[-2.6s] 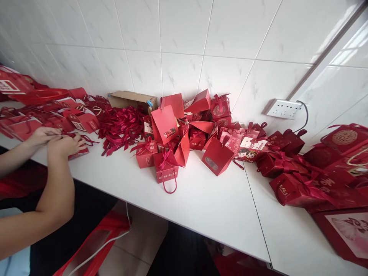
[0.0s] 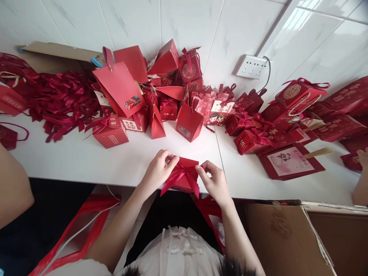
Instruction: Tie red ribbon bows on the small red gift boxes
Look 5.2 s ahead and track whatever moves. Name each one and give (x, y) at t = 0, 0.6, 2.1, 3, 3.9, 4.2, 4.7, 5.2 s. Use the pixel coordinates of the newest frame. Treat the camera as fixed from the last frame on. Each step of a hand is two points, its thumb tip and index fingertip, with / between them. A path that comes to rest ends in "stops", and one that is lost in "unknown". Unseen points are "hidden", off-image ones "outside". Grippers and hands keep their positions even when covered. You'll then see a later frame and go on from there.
small red gift box with bow and red cord handle: (183, 175) (184, 175) (187, 176) stops
left hand: (178, 156)/(174, 162) (173, 161)/(166, 172) (188, 169)/(188, 172) (188, 169)/(189, 171) (190, 169)/(190, 172) (191, 170)/(190, 172) (183, 160)/(177, 168) (178, 162)/(175, 172)
right hand: (196, 165)/(202, 176) (200, 165)/(202, 177) (193, 190)/(198, 207) (176, 190)/(171, 204) (200, 187)/(198, 203) (202, 192)/(201, 210) (204, 166)/(208, 180) (205, 167)/(209, 181)

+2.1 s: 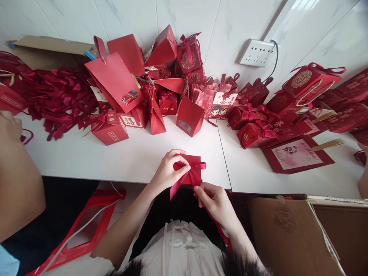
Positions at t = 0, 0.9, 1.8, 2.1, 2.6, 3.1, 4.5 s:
small red gift box with bow and red cord handle: (188, 171) (192, 171) (192, 171) (191, 171) (190, 173) (190, 173) (210, 173)
left hand: (188, 165)/(188, 168) (189, 165)/(190, 167) (190, 165)/(190, 168) (192, 165)/(190, 168) (183, 156)/(177, 164) (178, 158)/(175, 168) (213, 194)/(218, 200)
right hand: (194, 186)/(199, 203) (177, 186)/(172, 201) (201, 183)/(199, 198) (203, 188)/(202, 206) (205, 162)/(210, 175) (206, 163)/(210, 177) (204, 192)/(242, 165)

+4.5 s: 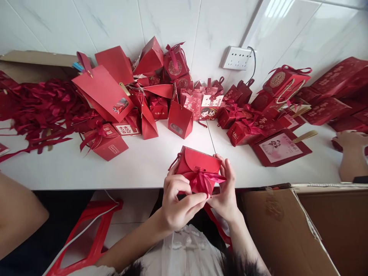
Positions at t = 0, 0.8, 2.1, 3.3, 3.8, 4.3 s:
small red gift box with bow and red cord handle: (199, 171) (248, 189) outside hidden outside (352, 243)
left hand: (202, 191)/(206, 195) (232, 184)/(231, 189) (281, 255)/(264, 254) outside (293, 245)/(320, 243) (286, 237)/(316, 245)
right hand: (196, 190)/(227, 161) (231, 205)/(281, 181) outside/(319, 236) outside (330, 252)/(348, 259) (298, 241)/(311, 243)

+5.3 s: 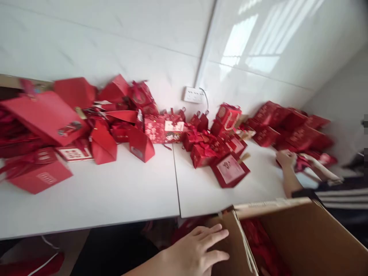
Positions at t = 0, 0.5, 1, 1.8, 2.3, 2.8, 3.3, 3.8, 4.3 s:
red triangular gift box with ribbon tab: (103, 145) (94, 143) (88, 157) (118, 178) (112, 187) (117, 184) stops
left hand: (212, 257)/(226, 252) (109, 151)/(97, 142) (70, 154)/(77, 154) (132, 210)/(124, 188) (115, 175)/(110, 159) (117, 168)/(119, 169) (116, 170)/(124, 164) (118, 172)/(124, 161) (119, 172)/(123, 161)

